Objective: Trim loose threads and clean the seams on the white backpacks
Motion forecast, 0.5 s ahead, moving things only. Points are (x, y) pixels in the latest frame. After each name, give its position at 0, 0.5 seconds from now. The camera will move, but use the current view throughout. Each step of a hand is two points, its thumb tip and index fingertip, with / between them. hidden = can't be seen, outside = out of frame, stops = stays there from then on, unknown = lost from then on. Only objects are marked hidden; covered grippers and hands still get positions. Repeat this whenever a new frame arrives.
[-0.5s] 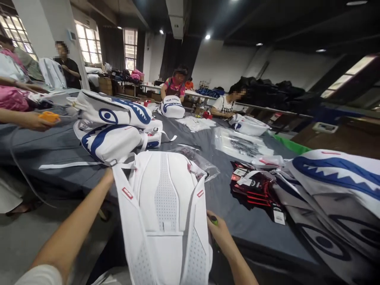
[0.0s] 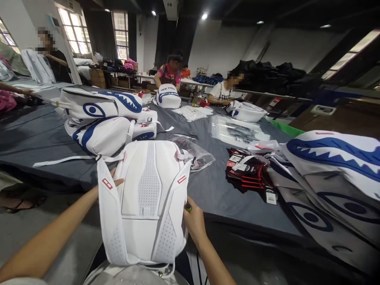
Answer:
green corded thread-trimming pen: (188, 207) (164, 190)
right hand: (184, 205)/(180, 200) (164, 186)/(164, 173)

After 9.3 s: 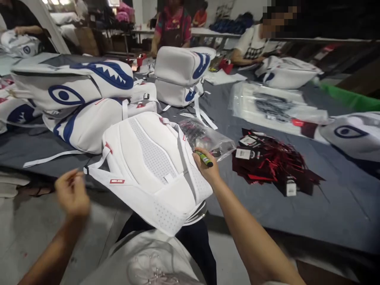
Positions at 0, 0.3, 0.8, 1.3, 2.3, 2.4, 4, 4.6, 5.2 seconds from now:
white backpack with blue shark design: (154, 166) (143, 183) (153, 187) (166, 182) (154, 175) (153, 176) (153, 170) (150, 166) (150, 166)
green corded thread-trimming pen: (205, 159) (194, 232) (185, 223) (186, 228) (175, 179) (172, 173) hidden (203, 189) (201, 186)
right hand: (193, 152)/(193, 149) (193, 215)/(193, 201) (186, 205)/(181, 195) (182, 210)/(182, 201) (177, 166)/(176, 170) (179, 168)/(177, 169) unknown

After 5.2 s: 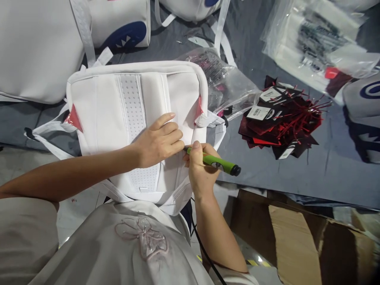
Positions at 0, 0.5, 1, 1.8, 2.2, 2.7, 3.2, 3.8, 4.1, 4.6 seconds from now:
white backpack with blue shark design: (138, 133) (141, 133) (138, 136) (174, 196) (170, 204) (173, 185) (169, 178) (172, 173) (172, 174) (169, 172)
green corded thread-trimming pen: (214, 162) (217, 159) (216, 160) (229, 235) (204, 249) (211, 188) (198, 173) (200, 173) (196, 170) (192, 170)
left hand: (177, 142)/(174, 146) (175, 142)/(174, 148) (178, 144)/(174, 146) (188, 203)/(170, 194) (177, 155)/(212, 128) (175, 154)/(225, 140) (183, 144)/(210, 126) (186, 144)/(208, 126) (188, 140)/(206, 126) (188, 145)/(211, 127)
right hand: (196, 140)/(189, 153) (194, 140)/(189, 152) (196, 140)/(190, 151) (195, 213)/(200, 171) (185, 211)/(190, 207) (192, 172)/(201, 166) (187, 171)/(184, 164) (186, 167)/(187, 163) (184, 166)/(184, 162) (183, 164)/(183, 162)

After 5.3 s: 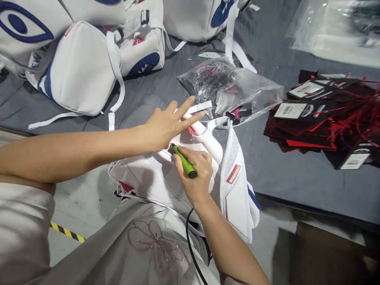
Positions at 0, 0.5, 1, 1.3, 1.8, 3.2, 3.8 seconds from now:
white backpack with blue shark design: (181, 178) (180, 177) (180, 174) (178, 172) (179, 171) (174, 168) (172, 166)
green corded thread-trimming pen: (184, 162) (184, 159) (178, 154) (176, 151) (178, 151) (285, 139) (253, 111)
left hand: (172, 143)/(204, 114) (165, 137)/(200, 113) (163, 134)/(195, 103) (162, 135)/(194, 104) (162, 134)/(193, 105) (161, 131)/(188, 107) (162, 129)/(187, 108)
right hand: (175, 154)/(175, 150) (177, 153)/(177, 149) (170, 147)/(170, 144) (169, 146)/(169, 143) (169, 147)/(169, 142) (266, 119)/(263, 107) (242, 110)/(241, 114)

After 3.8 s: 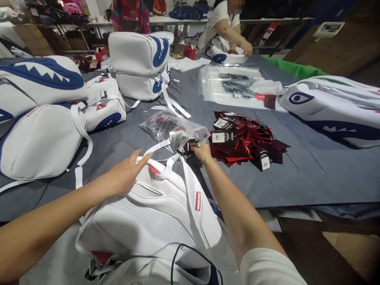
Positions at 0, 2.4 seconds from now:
white backpack with blue shark design: (148, 214) (140, 196)
green corded thread-trimming pen: (198, 145) (174, 133)
left hand: (132, 177)/(150, 154) (125, 201)/(123, 177)
right hand: (191, 145)/(192, 148) (167, 137)/(166, 128)

